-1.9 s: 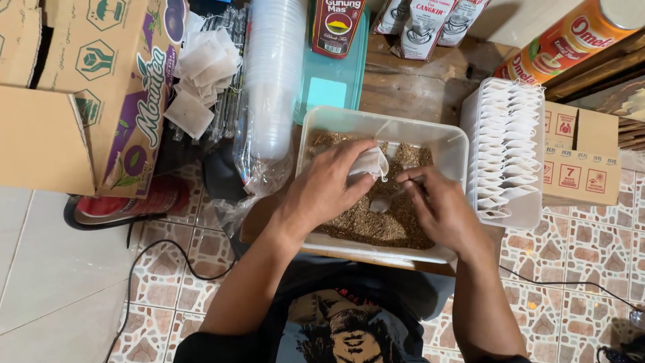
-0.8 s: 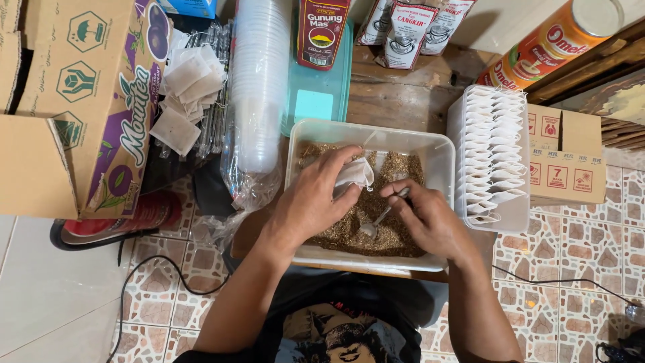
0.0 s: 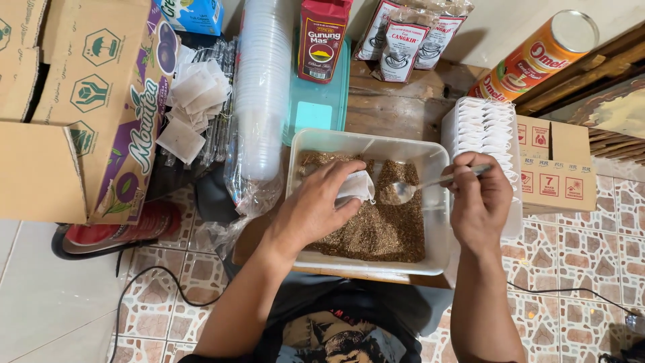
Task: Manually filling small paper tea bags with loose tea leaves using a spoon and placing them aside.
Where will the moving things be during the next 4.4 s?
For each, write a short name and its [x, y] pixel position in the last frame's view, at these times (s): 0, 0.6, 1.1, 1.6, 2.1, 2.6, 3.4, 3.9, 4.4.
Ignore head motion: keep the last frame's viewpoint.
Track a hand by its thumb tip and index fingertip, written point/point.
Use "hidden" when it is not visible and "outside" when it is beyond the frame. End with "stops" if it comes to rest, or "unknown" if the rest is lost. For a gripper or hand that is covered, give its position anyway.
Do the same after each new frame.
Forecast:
white paper tea bag: [356, 187] [359, 188] [356, 182] [360, 196] [358, 199] [367, 189] [359, 176] [360, 177] [357, 186]
metal spoon: [433, 183] [406, 177] [393, 175] [391, 180] [391, 183] [390, 179] [437, 181] [394, 221] [393, 206]
left hand: [355, 199]/[365, 161] [363, 215]/[368, 157] [353, 197]/[360, 148] [353, 194]/[363, 156] [347, 183]/[362, 166] [363, 210]/[370, 163] [357, 188]/[364, 147] [364, 193]/[363, 150] [359, 199]/[365, 159]
right hand: [460, 169]/[456, 162] [429, 167]/[416, 159] [411, 171]/[402, 166] [407, 172]/[400, 166] [408, 174]/[399, 170] [405, 169]/[398, 163] [470, 177]/[467, 172] [403, 219]/[396, 214] [402, 203]/[395, 199]

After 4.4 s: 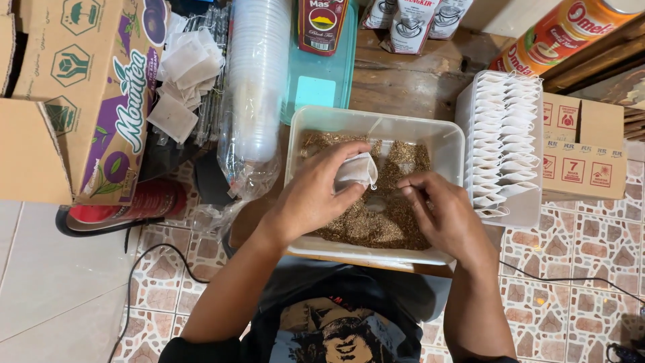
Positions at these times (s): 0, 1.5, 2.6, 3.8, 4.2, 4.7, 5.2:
white paper tea bag: [357, 170] [360, 173] [372, 175] [364, 170] [364, 167] [359, 161] [358, 178]
metal spoon: [397, 193] [444, 165] [422, 167] [427, 159] [449, 163] [441, 180] [387, 196]
left hand: [359, 185]/[367, 141] [361, 195]/[370, 147] [361, 192]/[369, 149] [361, 189]/[366, 143] [363, 187]/[364, 145] [359, 177]/[355, 171] [364, 192]/[366, 156]
right hand: [406, 190]/[399, 186] [474, 148]/[474, 137] [438, 164]/[438, 151] [458, 155]/[458, 150] [496, 165]/[497, 157] [475, 174]/[469, 170] [398, 187]/[391, 182]

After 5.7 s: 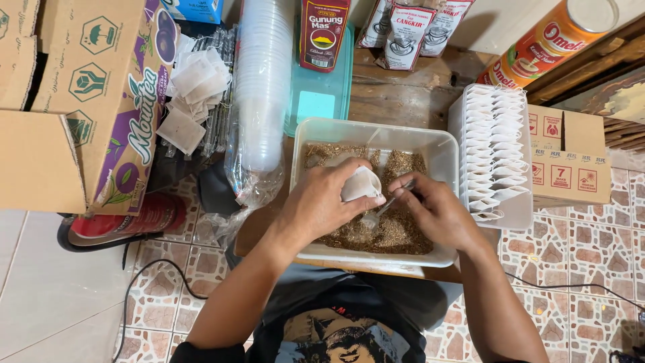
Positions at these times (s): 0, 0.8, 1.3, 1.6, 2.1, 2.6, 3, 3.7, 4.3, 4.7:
white paper tea bag: [362, 186] [365, 192] [370, 184] [373, 182] [370, 180] [363, 167] [366, 177] [361, 172] [363, 174] [366, 180]
metal spoon: [388, 204] [438, 170] [413, 167] [428, 173] [415, 171] [459, 163] [409, 196] [385, 210] [441, 184] [444, 164]
left hand: [374, 202]/[368, 167] [373, 207]/[371, 176] [372, 208]/[372, 161] [367, 198]/[372, 161] [367, 196]/[371, 176] [365, 188]/[362, 151] [371, 193]/[370, 150] [368, 190]/[364, 150] [366, 190]/[365, 149] [371, 198]/[371, 155]
right hand: [398, 191]/[389, 189] [468, 151]/[463, 144] [436, 158]/[431, 149] [454, 170]/[448, 163] [435, 164]/[428, 159] [504, 158]/[504, 153] [423, 190]/[414, 184] [397, 196]/[387, 190] [465, 167]/[462, 154] [474, 149]/[471, 140]

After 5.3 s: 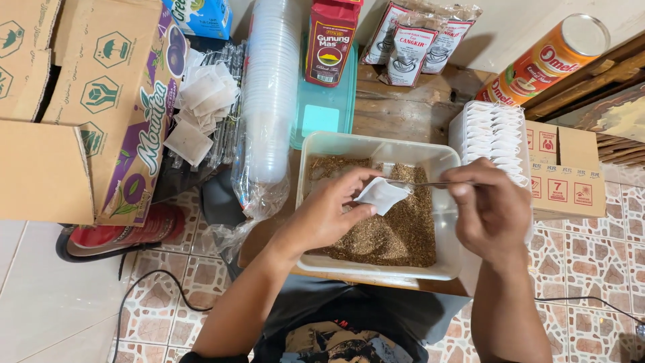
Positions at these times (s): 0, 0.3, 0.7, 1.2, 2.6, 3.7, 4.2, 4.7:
white paper tea bag: [382, 196] [378, 193] [378, 193] [377, 190] [373, 171] [373, 179] [375, 182] [381, 179]
metal spoon: [429, 184] [421, 184] [424, 187] [427, 180] [393, 220] [446, 185] [437, 173] [438, 166]
left hand: [370, 213]/[380, 175] [374, 209]/[379, 180] [368, 207]/[373, 176] [371, 207]/[377, 172] [379, 186]/[382, 144] [377, 197]/[378, 169] [380, 201]/[382, 172] [385, 205]/[387, 171]
right hand: [452, 179]/[447, 173] [452, 181]/[447, 174] [449, 184]/[442, 176] [461, 176]/[451, 171] [403, 205]/[393, 201] [477, 176]/[474, 173] [469, 164]/[467, 155] [460, 161]/[455, 150]

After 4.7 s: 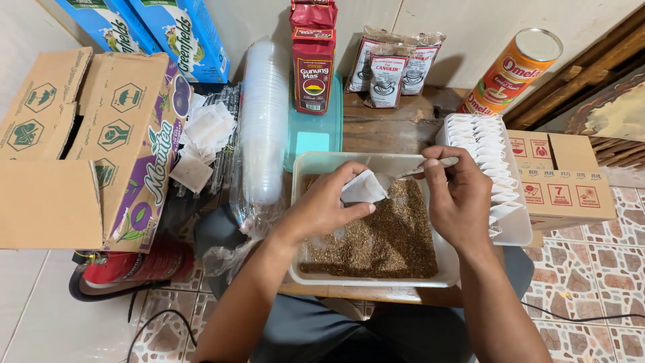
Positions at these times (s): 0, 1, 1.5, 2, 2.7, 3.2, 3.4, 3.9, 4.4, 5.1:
white paper tea bag: [364, 188] [362, 183] [361, 182] [359, 184] [359, 182] [356, 186] [354, 185] [351, 182] [357, 187] [367, 188]
metal spoon: [415, 170] [412, 163] [406, 158] [398, 166] [390, 210] [381, 227] [381, 230] [392, 221] [425, 182] [406, 165]
left hand: [369, 211]/[369, 180] [368, 201]/[365, 161] [369, 196]/[365, 155] [369, 196]/[366, 162] [360, 195]/[362, 165] [361, 199]/[355, 170] [358, 195]/[352, 164] [358, 195]/[353, 164] [362, 200]/[362, 170] [369, 208]/[367, 170]
right hand: [434, 164]/[428, 154] [429, 155]/[431, 146] [426, 149]/[419, 144] [411, 161]/[401, 156] [406, 206]/[398, 202] [386, 216]/[378, 214] [386, 220]/[378, 217] [402, 206]/[392, 200] [449, 165]/[447, 158] [426, 160]/[426, 151]

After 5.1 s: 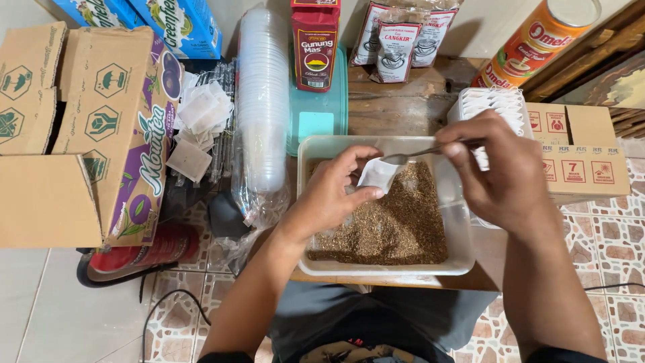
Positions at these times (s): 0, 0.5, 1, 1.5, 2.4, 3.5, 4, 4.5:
white paper tea bag: [379, 174] [375, 175] [373, 170] [377, 158] [373, 162] [377, 168] stops
metal spoon: [425, 152] [422, 153] [452, 149] [401, 195] [390, 216] [449, 139] [431, 149] [421, 158]
left hand: [381, 196]/[379, 155] [380, 197]/[379, 156] [379, 190]/[378, 163] [382, 177]/[372, 143] [379, 176]/[379, 146] [389, 187]/[382, 153] [387, 190]/[385, 152] [390, 191]/[388, 155]
right hand: [448, 146]/[448, 137] [448, 147]/[448, 143] [494, 142]/[492, 139] [415, 185]/[407, 179] [394, 202]/[388, 201] [476, 119]/[471, 112] [455, 143]/[454, 138] [444, 154]/[442, 151]

